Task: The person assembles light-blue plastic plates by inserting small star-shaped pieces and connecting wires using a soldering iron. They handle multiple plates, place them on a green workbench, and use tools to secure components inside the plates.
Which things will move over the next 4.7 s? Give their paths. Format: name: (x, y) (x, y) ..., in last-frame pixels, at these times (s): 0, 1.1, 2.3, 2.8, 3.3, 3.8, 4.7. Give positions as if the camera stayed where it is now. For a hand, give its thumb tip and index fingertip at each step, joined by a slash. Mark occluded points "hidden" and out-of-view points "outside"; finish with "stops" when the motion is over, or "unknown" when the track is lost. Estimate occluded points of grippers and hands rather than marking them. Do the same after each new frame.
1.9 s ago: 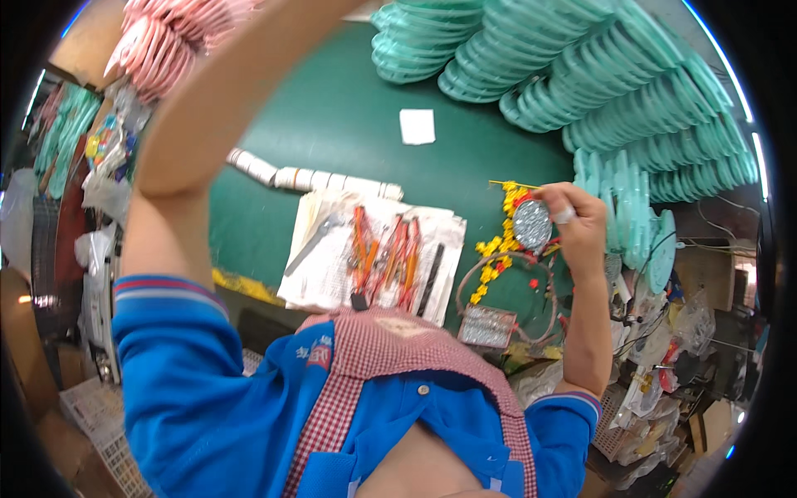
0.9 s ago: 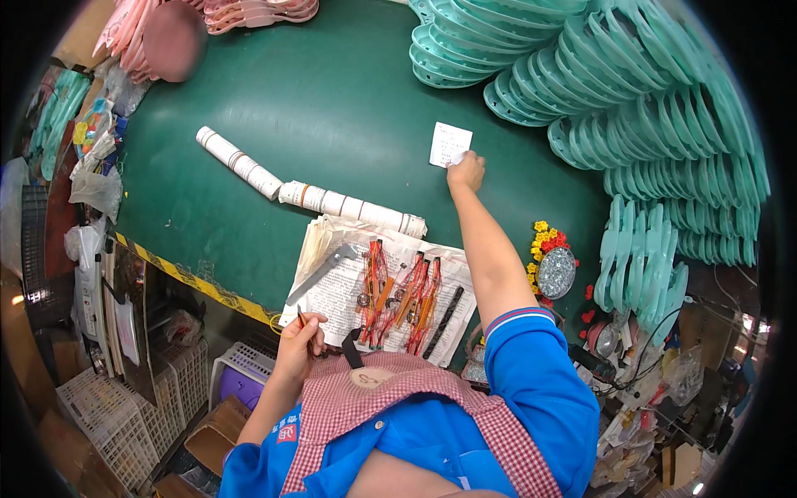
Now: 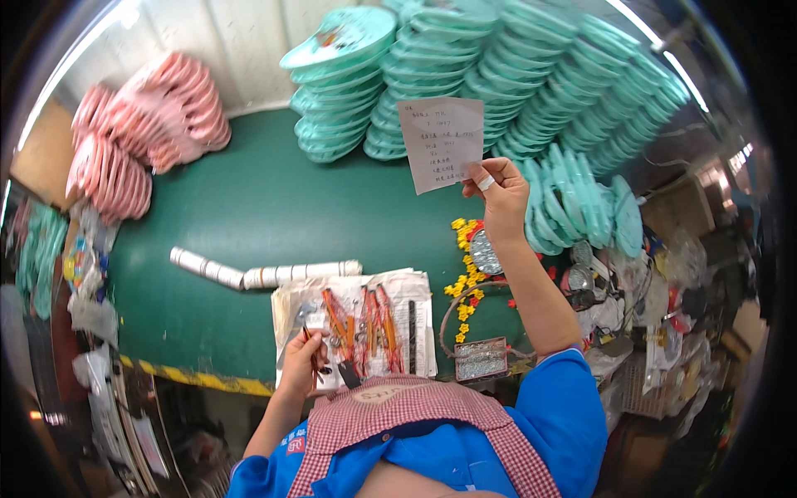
white handwritten paper note: (442, 143) outside hidden hidden hidden hidden hidden
wire harness with orange circuit board and small speaker: (315, 361) (321, 345) (367, 363) (383, 344) (384, 337) stops
left hand: (318, 334)/(326, 334) (321, 317)/(328, 317) (365, 347)/(372, 344) (372, 331)/(370, 328) (380, 374)/(389, 356) (365, 395)/(370, 380) (371, 389)/(375, 377)

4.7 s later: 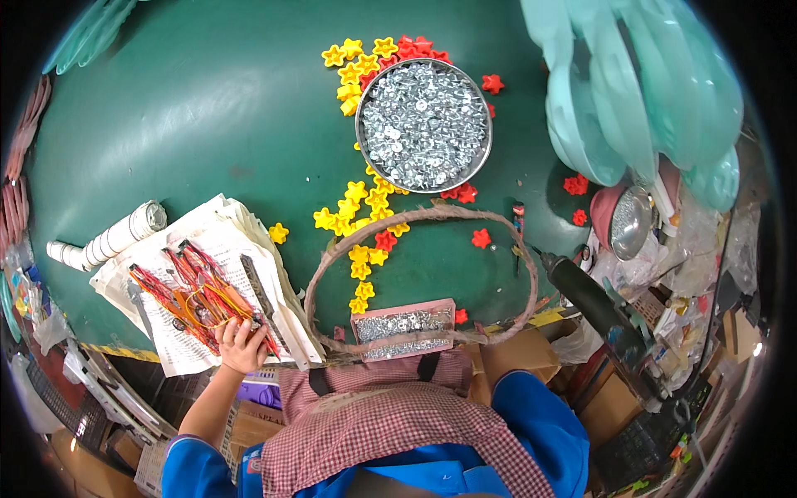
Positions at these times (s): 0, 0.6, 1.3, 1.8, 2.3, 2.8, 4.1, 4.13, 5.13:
light-blue crescent plastic plate: (570, 100) (570, 100) (606, 98) (494, 297) (393, 297) (402, 320) stops
left hand: (262, 341)/(263, 325) (249, 312)/(251, 299) (263, 346)/(252, 332) (314, 282)/(300, 256) (300, 301)/(291, 274) (284, 214)/(284, 208) (398, 316)/(404, 309) (398, 317)/(405, 310) (384, 364)/(393, 355)
right hand: (471, 310)/(474, 311) (476, 288)/(482, 287) (547, 94)/(570, 71) (571, 343)/(592, 341) (515, 324)/(508, 317) (538, 148)/(536, 126) (443, 307)/(440, 306) (443, 308)/(439, 306) (445, 349)/(433, 351)

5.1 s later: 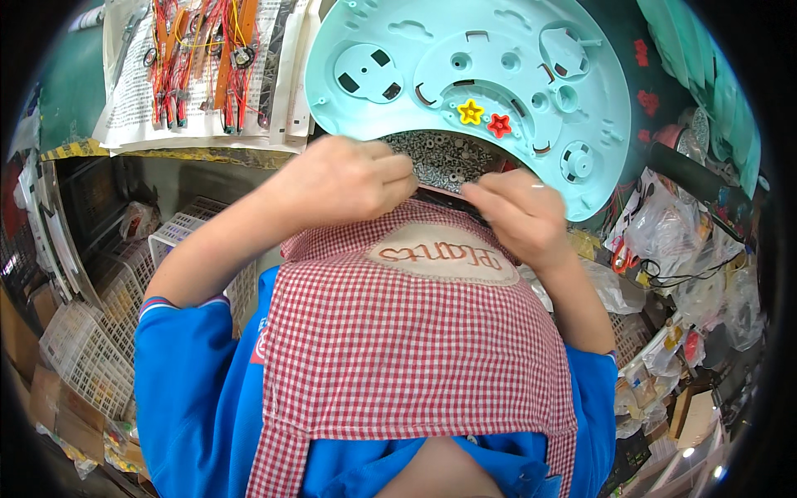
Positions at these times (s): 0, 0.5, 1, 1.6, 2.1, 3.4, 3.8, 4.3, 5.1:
wire harness with orange circuit board and small speaker: (224, 65) (224, 65) (224, 65) (224, 65) (224, 65) hidden (235, 8) (485, 81) (456, 132)
black electric screwdriver: (697, 181) (697, 181) (697, 181) (697, 181) (697, 181) (694, 247) (660, 222) (594, 237) (662, 257)
left hand: (389, 188)/(408, 176) (439, 171)/(447, 158) (456, 107)/(459, 107) (468, 99)/(468, 92) (459, 122)/(471, 108) unknown
right hand: (484, 196)/(473, 182) (475, 190)/(467, 177) (522, 128)/(511, 114) (513, 127)/(515, 122) (520, 135)/(521, 121) (684, 260)/(699, 189) (645, 250)/(656, 129) (526, 223)/(580, 137) (657, 321)/(701, 177)

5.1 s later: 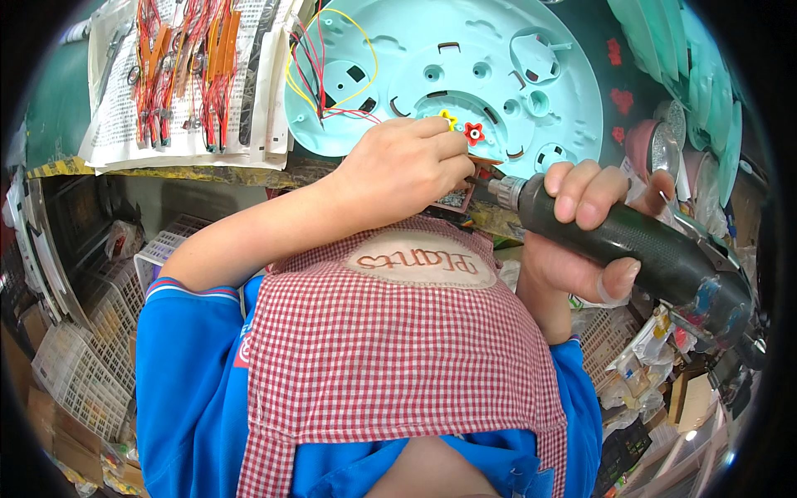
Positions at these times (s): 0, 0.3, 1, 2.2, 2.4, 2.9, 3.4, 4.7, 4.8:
wire harness with orange circuit board and small speaker: (430, 143) (454, 81) (453, 105) (449, 124) (447, 124) (456, 126) (380, 88) (455, 129) (458, 132)
black electric screwdriver: (635, 249) (674, 195) (683, 154) (667, 205) (653, 198) (653, 160) (665, 171) (647, 136) (657, 137)
left hand: (452, 180)/(456, 169) (476, 110)/(474, 100) (471, 145)/(472, 127) (479, 136)/(474, 127) (473, 136)/(470, 129) (471, 134)/(470, 123) (481, 141)/(482, 129) (459, 112)/(458, 106) (465, 121)/(462, 112)
right hand: (635, 311)/(671, 169) (664, 237)/(688, 125) (670, 272)/(697, 126) (627, 244)/(654, 125) (600, 216)/(625, 110) (629, 194)/(641, 97) (655, 239)/(671, 119) (640, 174)/(644, 62) (666, 213)/(666, 75)

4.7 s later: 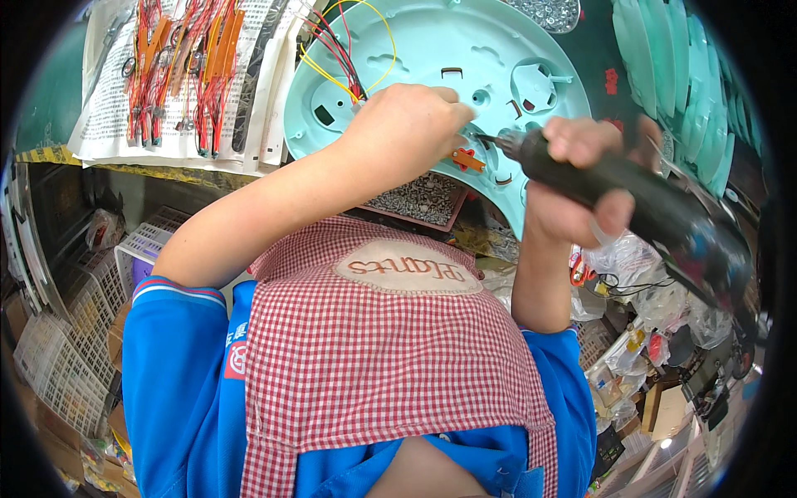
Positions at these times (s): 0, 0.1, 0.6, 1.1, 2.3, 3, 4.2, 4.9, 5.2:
wire harness with orange circuit board and small speaker: (448, 152) (451, 156) (443, 151) (418, 147) (469, 151) (460, 154) (455, 97) stops
black electric screwdriver: (635, 205) (644, 212) (624, 227) (583, 190) (691, 80) (693, 76) (672, 268) (667, 267) (665, 264)
left hand: (454, 135)/(453, 128) (459, 145)/(457, 135) (433, 164)/(434, 135) (409, 159)/(418, 131) (531, 145)/(545, 137) (523, 132)/(528, 128) (527, 154)/(535, 144) (516, 160)/(529, 149) (520, 168)/(531, 154)
right hand: (622, 223)/(645, 114) (642, 260)/(664, 132) (600, 268)/(626, 110) (516, 195)/(553, 71) (671, 38)/(682, 32) unknown

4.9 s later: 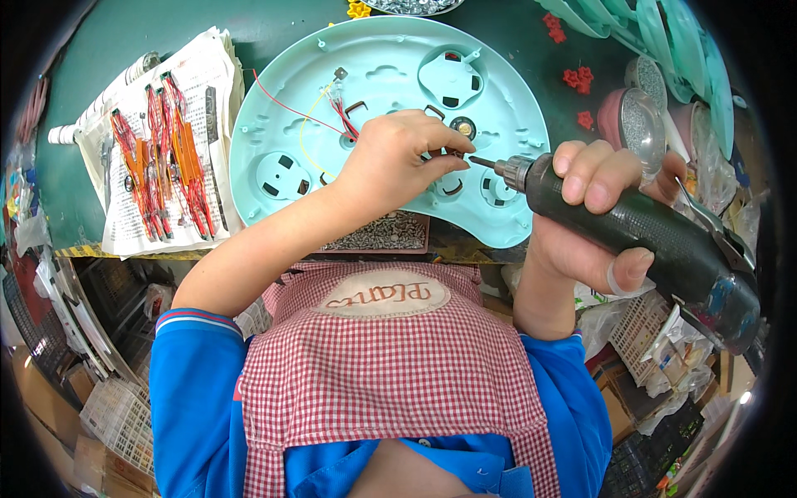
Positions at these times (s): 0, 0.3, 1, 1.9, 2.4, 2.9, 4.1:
wire harness with orange circuit board and small speaker: (355, 137) (355, 137) (355, 137) (402, 184) (398, 184) (399, 183) (348, 123)
black electric screwdriver: (648, 234) (641, 232) (654, 233) (651, 220) (650, 213) (636, 192) (636, 200)
left hand: (458, 163)/(466, 147) (464, 170)/(470, 151) (473, 159)/(485, 145) (463, 150)/(476, 124) (460, 139)/(468, 117) (460, 136)/(456, 126) (448, 161)/(464, 146)
right hand: (637, 310)/(677, 149) (636, 314)/(678, 153) (640, 276)/(671, 145) (645, 263)/(669, 130) (639, 250)/(663, 121) (592, 189)/(618, 86) (642, 279)/(657, 101)

